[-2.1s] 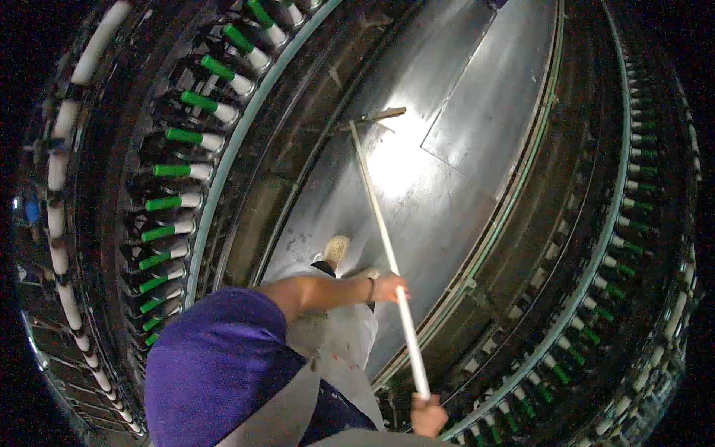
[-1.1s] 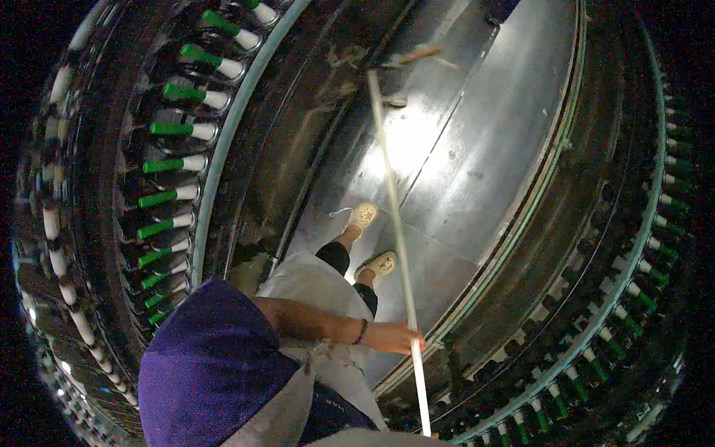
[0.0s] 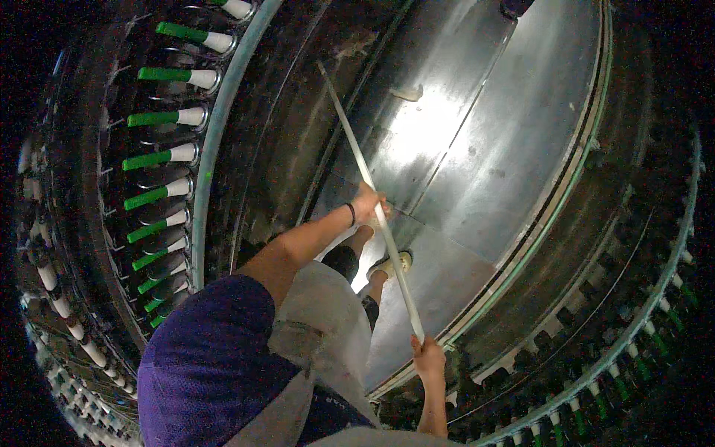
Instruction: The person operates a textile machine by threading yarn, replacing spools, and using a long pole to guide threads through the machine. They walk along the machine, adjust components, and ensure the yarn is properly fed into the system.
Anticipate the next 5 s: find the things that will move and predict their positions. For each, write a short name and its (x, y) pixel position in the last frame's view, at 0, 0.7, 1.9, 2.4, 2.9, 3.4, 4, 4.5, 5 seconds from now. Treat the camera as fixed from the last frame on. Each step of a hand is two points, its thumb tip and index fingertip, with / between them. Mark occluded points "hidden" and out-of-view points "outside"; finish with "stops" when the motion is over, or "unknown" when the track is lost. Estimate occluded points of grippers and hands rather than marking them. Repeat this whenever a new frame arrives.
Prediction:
long white-handled floor sweeper: (365, 173) (355, 228) (409, 222) (465, 306) (414, 279) (527, 240) (592, 174) (615, 84) (616, 37)
left hand: (384, 195)/(377, 194) (378, 241)/(380, 248) (419, 245)/(414, 245) (461, 366)/(460, 356) (376, 355)/(378, 349) (502, 276)/(506, 260) (552, 193)/(556, 197) (604, 141)/(605, 136) (627, 68)/(613, 57)
right hand: (411, 336)/(421, 343) (433, 394)/(445, 406) (394, 392)/(401, 401) outside (343, 444)/outside (402, 378)/(395, 386) (548, 288)/(545, 294) (631, 169)/(628, 180) (648, 158)/(649, 165)

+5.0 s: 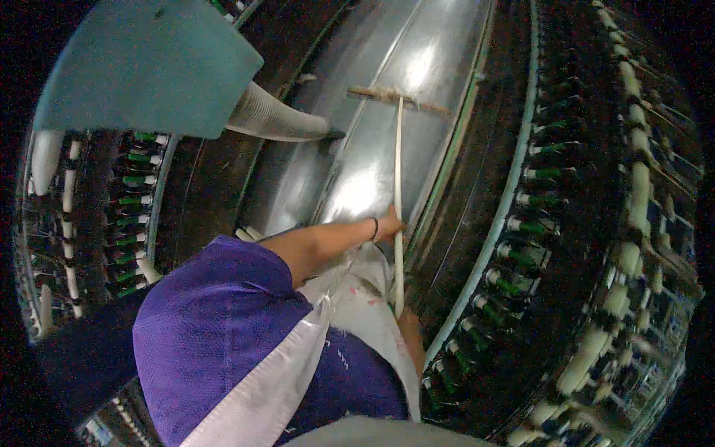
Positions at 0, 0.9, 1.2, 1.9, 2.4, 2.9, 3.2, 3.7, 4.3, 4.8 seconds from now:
long white-handled floor sweeper: (398, 184) (358, 100) (393, 67) (403, 92) (321, 99) (347, 73) (333, 41) (330, 86) (300, 55) (345, 107)
left hand: (402, 224)/(395, 208) (372, 136)/(366, 133) (400, 94)/(396, 91) (419, 121)/(415, 122) (332, 114)/(334, 116) (375, 86)/(376, 92) (320, 42)/(323, 43) (365, 101)/(365, 107) (287, 64)/(287, 65) (368, 101)/(373, 104)
right hand: (394, 323)/(403, 323) (376, 190)/(384, 198) (388, 150)/(391, 155) (422, 231)/(430, 230) (415, 147)/(412, 135) (450, 102)/(450, 95) (367, 62)/(371, 58) (424, 134)/(424, 128) (334, 56)/(334, 53) (453, 144)/(455, 140)

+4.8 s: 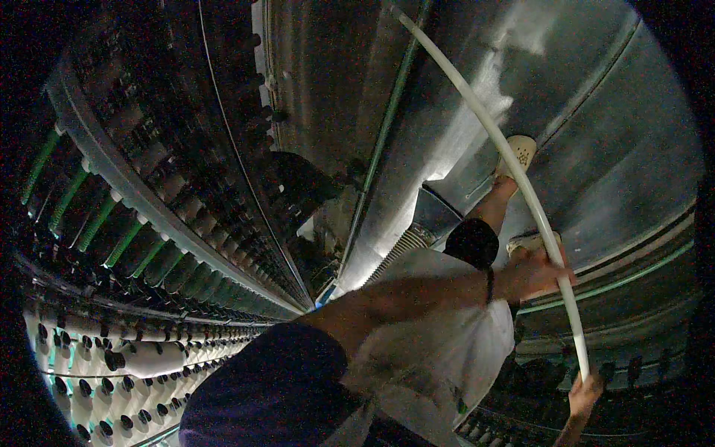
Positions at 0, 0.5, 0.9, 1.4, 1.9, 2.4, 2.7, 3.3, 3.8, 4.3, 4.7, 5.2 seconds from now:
long white-handled floor sweeper: (508, 156) (364, 137) (409, 120) (568, 217) (539, 330) (537, 266) (523, 229) (503, 314) (494, 301) (650, 195) hidden hidden
left hand: (536, 239)/(543, 245) (366, 124)/(368, 121) (420, 115)/(430, 118) (585, 366)/(580, 368) (508, 433)/(505, 433) (518, 309)/(515, 305) (499, 313)/(499, 301) (488, 364)/(485, 362) (460, 372)/(462, 369) (597, 281)/(594, 279) unknown
right hand: (578, 369)/(589, 360) (430, 199)/(436, 192) (542, 252)/(542, 221) outside outside (409, 420)/(414, 421) (414, 418)/(424, 418) (427, 433)/(436, 437) (400, 424)/(407, 427) (440, 437)/(448, 437) outside unknown

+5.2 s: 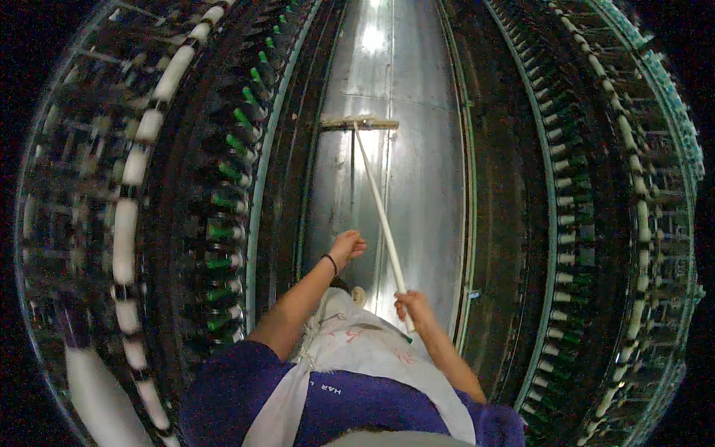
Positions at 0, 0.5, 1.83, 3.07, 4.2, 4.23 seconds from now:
long white-handled floor sweeper: (380, 207) (387, 99) outside outside outside outside
left hand: (357, 236)/(361, 236) (365, 133)/(365, 135) outside outside outside outside
right hand: (397, 296)/(399, 300) (405, 157)/(407, 163) outside outside outside outside

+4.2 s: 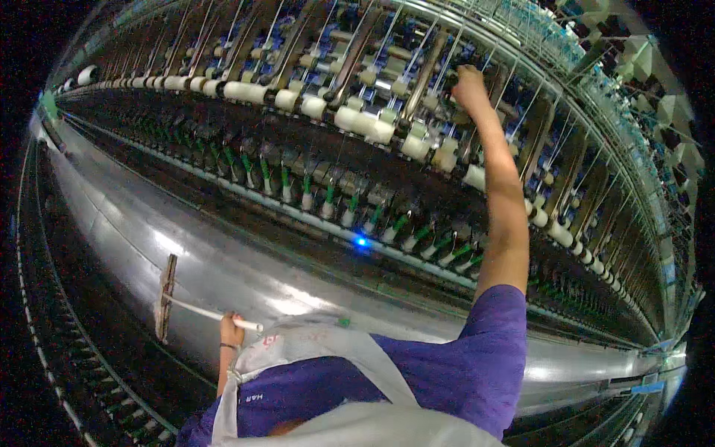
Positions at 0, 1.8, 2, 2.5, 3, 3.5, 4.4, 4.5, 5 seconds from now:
long white-handled floor sweeper: (201, 311) (175, 316) (169, 316) (146, 289) (136, 273) (135, 278) (144, 248) (151, 255) (142, 254)
left hand: (233, 316)/(233, 320) (213, 335)/(212, 336) (204, 336)/(201, 336) (181, 306)/(179, 306) (168, 290)/(168, 290) (164, 288)/(165, 290) (175, 232)/(180, 234) (176, 243)/(182, 246) (162, 251)/(166, 252)
right hand: (462, 83)/(462, 71) (443, 115)/(462, 102) (425, 80)/(447, 68) (180, 52)/(177, 48) (239, 17)/(237, 14) (209, 55)/(208, 55) (173, 231)/(178, 229) (187, 239)/(193, 242) (176, 240)/(179, 242)

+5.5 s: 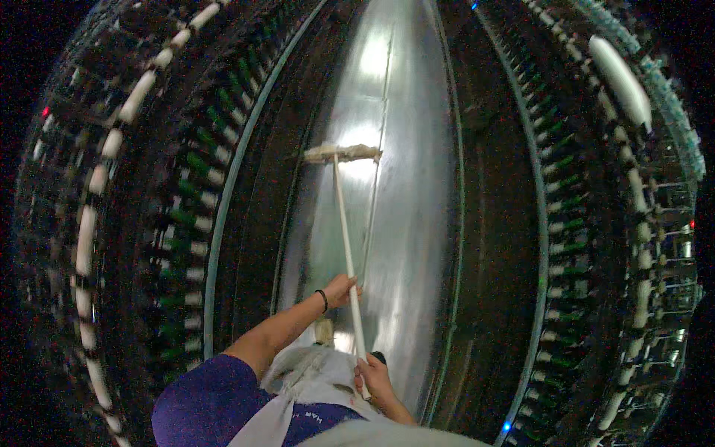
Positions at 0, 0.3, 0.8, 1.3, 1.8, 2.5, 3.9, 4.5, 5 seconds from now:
long white-handled floor sweeper: (346, 240) (357, 168) (371, 61) (401, 91) (444, 81) (389, 72) (340, 46) (369, 22) (381, 9)
left hand: (356, 279)/(357, 284) (361, 212)/(362, 218) (357, 115)/(361, 124) (417, 103)/(407, 113) (448, 93)/(439, 93) (405, 79)/(388, 79) (339, 55)/(341, 56) (383, 20)/(384, 21) (393, 14)/(394, 15)
right hand: (360, 364)/(355, 363) (365, 258)/(361, 265) (378, 95)/(376, 101) (429, 143)/(437, 154) (426, 100)/(431, 107) (410, 76)/(415, 84) (402, 60)/(409, 64) (434, 15)/(433, 14) (450, 6)/(451, 3)

